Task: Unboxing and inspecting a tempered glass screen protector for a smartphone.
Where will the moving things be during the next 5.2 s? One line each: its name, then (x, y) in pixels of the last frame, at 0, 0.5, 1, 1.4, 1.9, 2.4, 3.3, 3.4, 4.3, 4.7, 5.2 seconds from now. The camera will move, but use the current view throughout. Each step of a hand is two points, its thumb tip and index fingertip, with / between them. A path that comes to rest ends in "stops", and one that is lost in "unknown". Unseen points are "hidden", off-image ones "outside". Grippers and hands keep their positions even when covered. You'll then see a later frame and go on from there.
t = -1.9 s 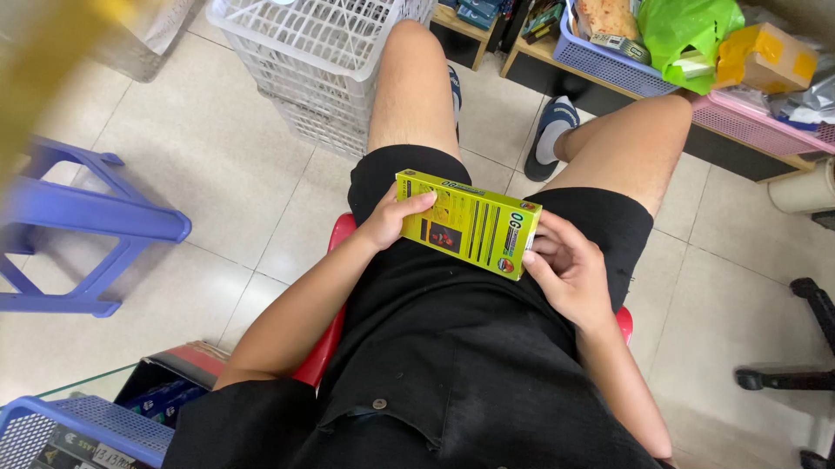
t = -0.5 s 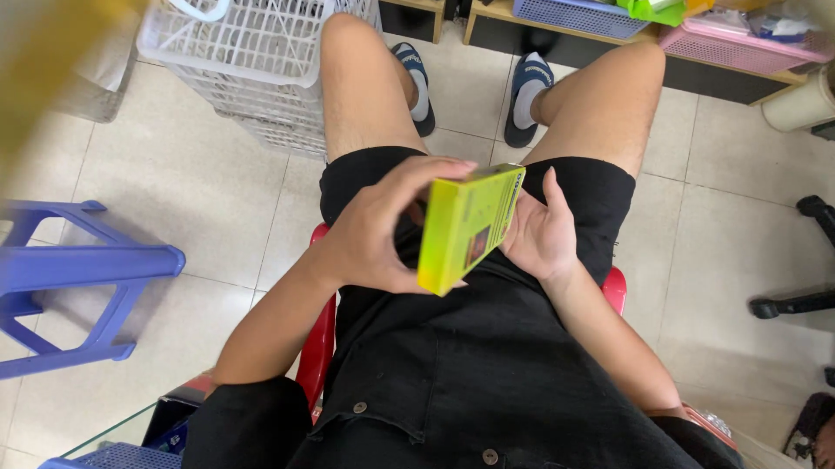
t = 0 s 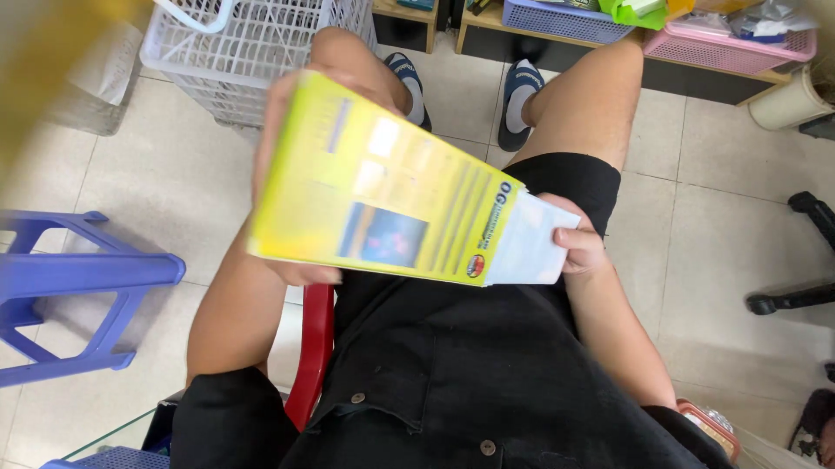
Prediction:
yellow-green screen protector box: (391, 195) (370, 207) (380, 214) (362, 237) stops
stack of white-sleeved screen protectors: (532, 241) (559, 245) (554, 249) (560, 280) stops
white translucent sleeve: hidden hidden (574, 237) (587, 219) (482, 263) (468, 286) (473, 272) (474, 269) (468, 240) (467, 231) (421, 168)
yellow tiger-print glass protector: hidden hidden hidden hidden hidden hidden hidden hidden (520, 247) (509, 247) (467, 184)
left hand: (345, 276)/(329, 72) (338, 247)/(318, 160) (354, 253)/(337, 171) (415, 241)/(419, 175) (485, 308)/(537, 269) (482, 319)/(542, 273) (486, 300)/(531, 275) (488, 300)/(534, 271) (481, 234)/(533, 216) (462, 262)/(536, 214) (411, 179)/(488, 167)
right hand: (562, 237)/(528, 208) (580, 250)/(588, 232) (588, 264)/(601, 250) (636, 225)/(652, 215) (541, 246)/(551, 234) (539, 271)/(544, 258) (552, 254)/(554, 251) (553, 245)/(556, 239) (599, 168)/(643, 124) (590, 167)/(615, 136) (464, 316)/(438, 248)

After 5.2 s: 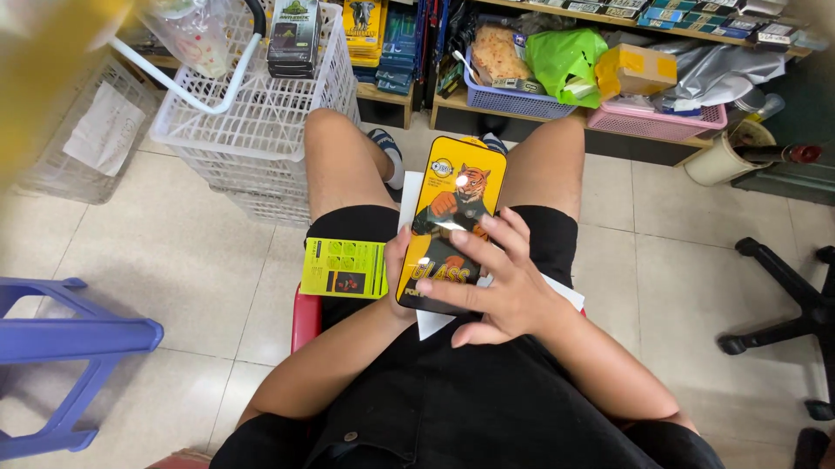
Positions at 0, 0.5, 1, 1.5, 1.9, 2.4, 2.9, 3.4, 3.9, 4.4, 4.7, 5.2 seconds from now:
white translucent sleeve: (411, 215) (411, 218) (419, 220) (431, 223) (444, 225) (446, 232) (462, 261) (461, 291) (454, 288) (458, 280) (455, 280) (457, 264)
yellow tiger-print glass protector: (451, 225) (458, 233) (462, 227) (471, 231) (483, 240) (485, 251) (507, 268) (592, 240) (638, 251) (635, 227) (598, 232) (554, 219)
left hand: (403, 224)/(468, 213) (400, 231)/(486, 211) (415, 225)/(490, 205) (428, 229)/(484, 220) (437, 231)/(487, 233) (441, 238)/(508, 254) (460, 266)/(508, 267) (475, 264)/(472, 255) (467, 274)/(468, 262) (463, 278)/(459, 265) (461, 276)/(458, 263) (458, 250)/(458, 241)
right hand: (456, 342)/(430, 282) (459, 391)/(420, 331) (445, 377)/(424, 315) (472, 345)/(442, 277) (513, 309)/(456, 249) (538, 280)/(476, 209) (546, 233)/(535, 201) (663, 231)/(675, 221) (720, 260)/(743, 219) (722, 245)/(744, 206) (670, 247)/(678, 221) (590, 199)/(624, 176)

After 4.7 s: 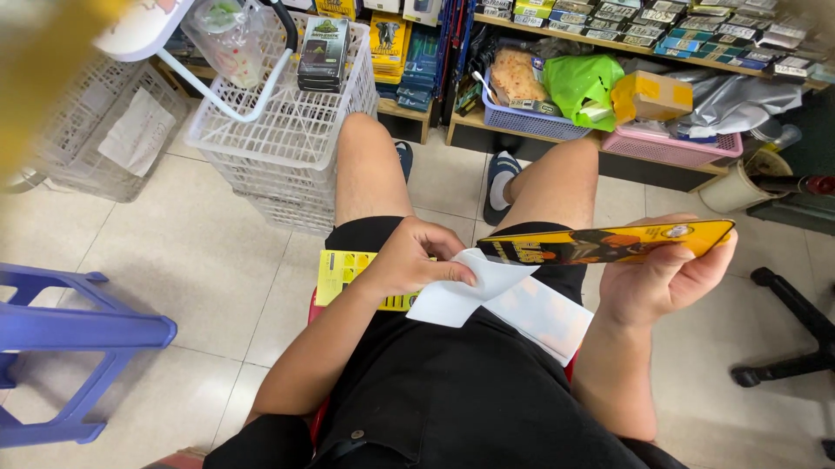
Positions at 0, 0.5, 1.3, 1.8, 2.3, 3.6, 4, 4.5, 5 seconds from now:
yellow-green screen protector box: (350, 276) (350, 276) (350, 276) (352, 272) (355, 290) (367, 265) (369, 263) (391, 267) (418, 271)
white translucent sleeve: (465, 287) (467, 271) (466, 265) (534, 254) (505, 262) (490, 280) (493, 267) (472, 265) (456, 268)
yellow tiger-print glass protector: (607, 244) (564, 228) hidden hidden hidden hidden hidden hidden hidden
left hand: (471, 283)/(468, 270) (469, 257)/(469, 249) (463, 250)/(467, 241) (446, 297)/(449, 249) (398, 326)/(416, 274) (433, 298)/(428, 231) (436, 306)/(442, 239) (449, 301)/(447, 228) (451, 312)/(430, 227)
right hand: (678, 260)/(685, 235) (599, 210)/(632, 189) (504, 278)/(505, 251) (559, 260)/(566, 255) (539, 262)/(537, 263) (514, 283)/(516, 273) (512, 267)/(519, 257) (470, 282)/(483, 254) (529, 260)/(531, 233)

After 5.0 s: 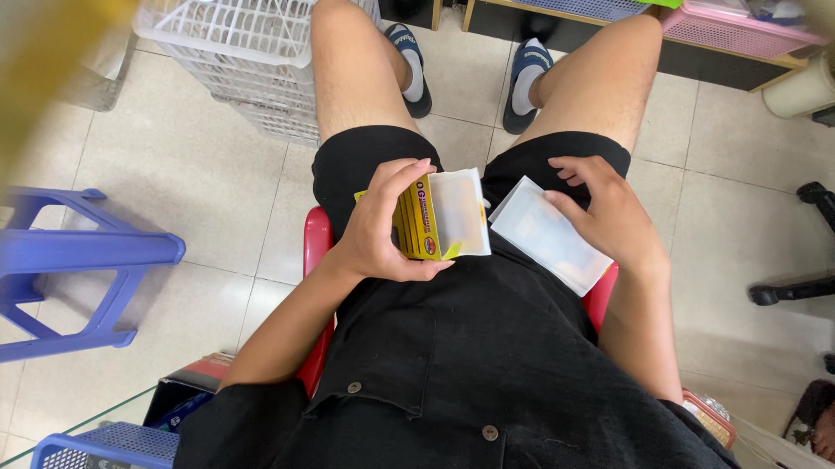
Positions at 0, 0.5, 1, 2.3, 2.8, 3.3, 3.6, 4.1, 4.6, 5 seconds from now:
yellow-green screen protector box: (410, 221) (405, 209) (381, 211) (370, 239) stops
stack of white-sleeved screen protectors: (551, 236) (553, 235) (564, 283) stops
white translucent sleeve: (458, 212) (449, 195) hidden hidden hidden hidden hidden hidden hidden hidden
white translucent sleeve: hidden hidden (562, 193) (450, 278) (453, 262) (447, 232) (431, 211) (416, 152) (409, 161) (416, 160)
yellow tiger-print glass protector: hidden hidden hidden hidden (538, 220) (492, 240) (472, 213) (452, 186) stops
left hand: (452, 261)/(425, 164) (451, 242)/(445, 159) (462, 236)/(465, 179) (479, 284)/(511, 270) (463, 298)/(513, 265) (450, 237)/(494, 220) (437, 204)/(502, 197) (410, 167)/(485, 161) (404, 174)/(478, 157) (413, 179)/(471, 174)
right hand: (547, 195)/(553, 161) (532, 217)/(553, 195) (589, 155)/(612, 120) (503, 265)/(514, 248) (559, 211)/(579, 194) (536, 187)/(537, 166) (504, 202)/(545, 146) (427, 313)/(407, 275) (432, 318)/(411, 268) (443, 319)/(417, 266)

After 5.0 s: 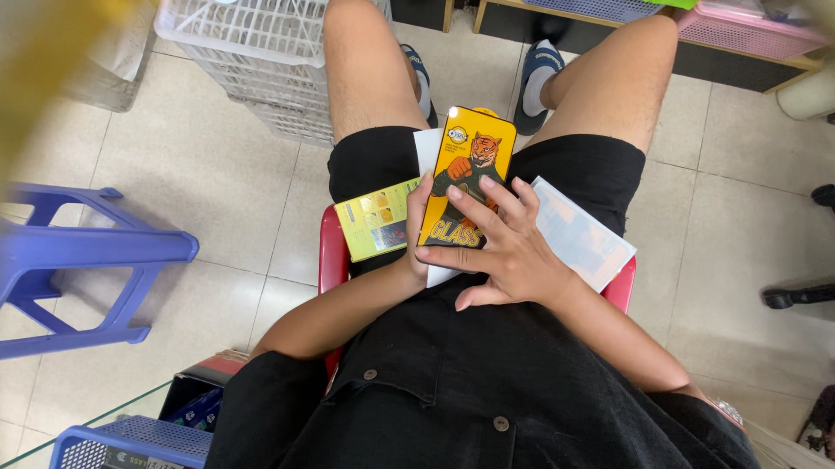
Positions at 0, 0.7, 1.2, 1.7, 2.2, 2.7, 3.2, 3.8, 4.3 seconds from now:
white translucent sleeve: (427, 154) (444, 165) (474, 184) (484, 202) (502, 225) (470, 223) (474, 217) (474, 218) (483, 231)
yellow tiger-print glass protector: (466, 182) (483, 201) (497, 223) (500, 241) (531, 225) (653, 222) (611, 213) (580, 203) (516, 220)
left hand: (423, 172)/(481, 168) (436, 183)/(491, 187) (462, 198)/(517, 214) (474, 217)/(523, 248) (489, 246)/(506, 224) (474, 225)/(470, 213) (473, 216)/(463, 198) (474, 213)/(471, 189) (485, 223)/(484, 204)
right hand: (452, 310)/(427, 257) (493, 282)/(449, 226) (532, 269)/(492, 190) (570, 235)/(541, 163) (547, 226)/(569, 212) (719, 228)/(763, 210) (676, 216)/(711, 208) (627, 203)/(662, 198) (528, 234)/(536, 221)

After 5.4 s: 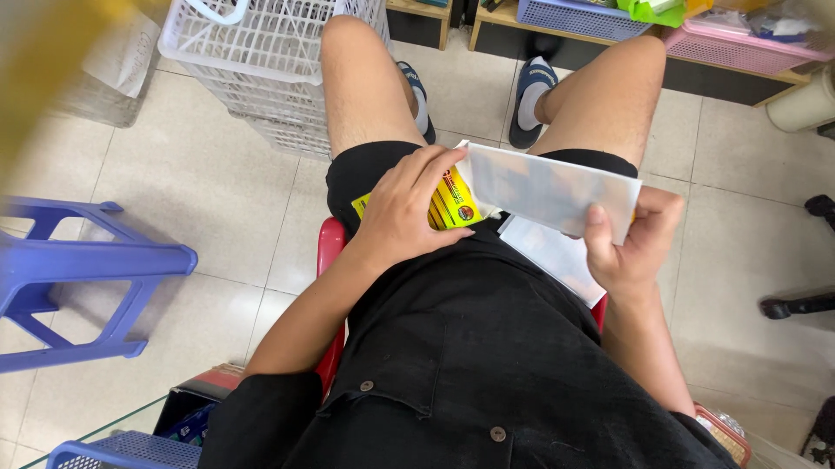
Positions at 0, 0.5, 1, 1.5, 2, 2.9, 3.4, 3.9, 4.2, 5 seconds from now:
yellow-green screen protector box: (437, 205) (438, 206) (457, 224) (414, 218) (392, 236) stops
stack of white-sleeved screen protectors: (555, 255) (555, 255) (555, 255) (562, 243) (563, 281) stops
white translucent sleeve: (548, 190) (588, 212) (510, 222) hidden hidden hidden hidden hidden hidden hidden
white translucent sleeve: hidden hidden hidden hidden (499, 205) (470, 286) (457, 255) (433, 286) (395, 206) (370, 198)
yellow tiger-print glass protector: hidden hidden hidden hidden hidden hidden (582, 276) (469, 279) (431, 235) (416, 215)
left hand: (468, 234)/(458, 150) (472, 238)/(474, 162) (487, 261)/(496, 177) (456, 252)/(458, 172) (503, 281)/(483, 182) (480, 335)/(502, 273) (463, 295)/(481, 255) (438, 278)/(503, 253) (398, 207)/(465, 187) (372, 196)/(450, 163)
right hand: (592, 210)/(628, 207) (637, 222)/(681, 227) (557, 256)/(544, 223) (533, 225)/(553, 188) (566, 180)/(573, 172) (496, 299)/(502, 281) (690, 236)/(690, 228) (514, 213)/(516, 202) (450, 310)/(450, 258) (424, 346)/(392, 312)

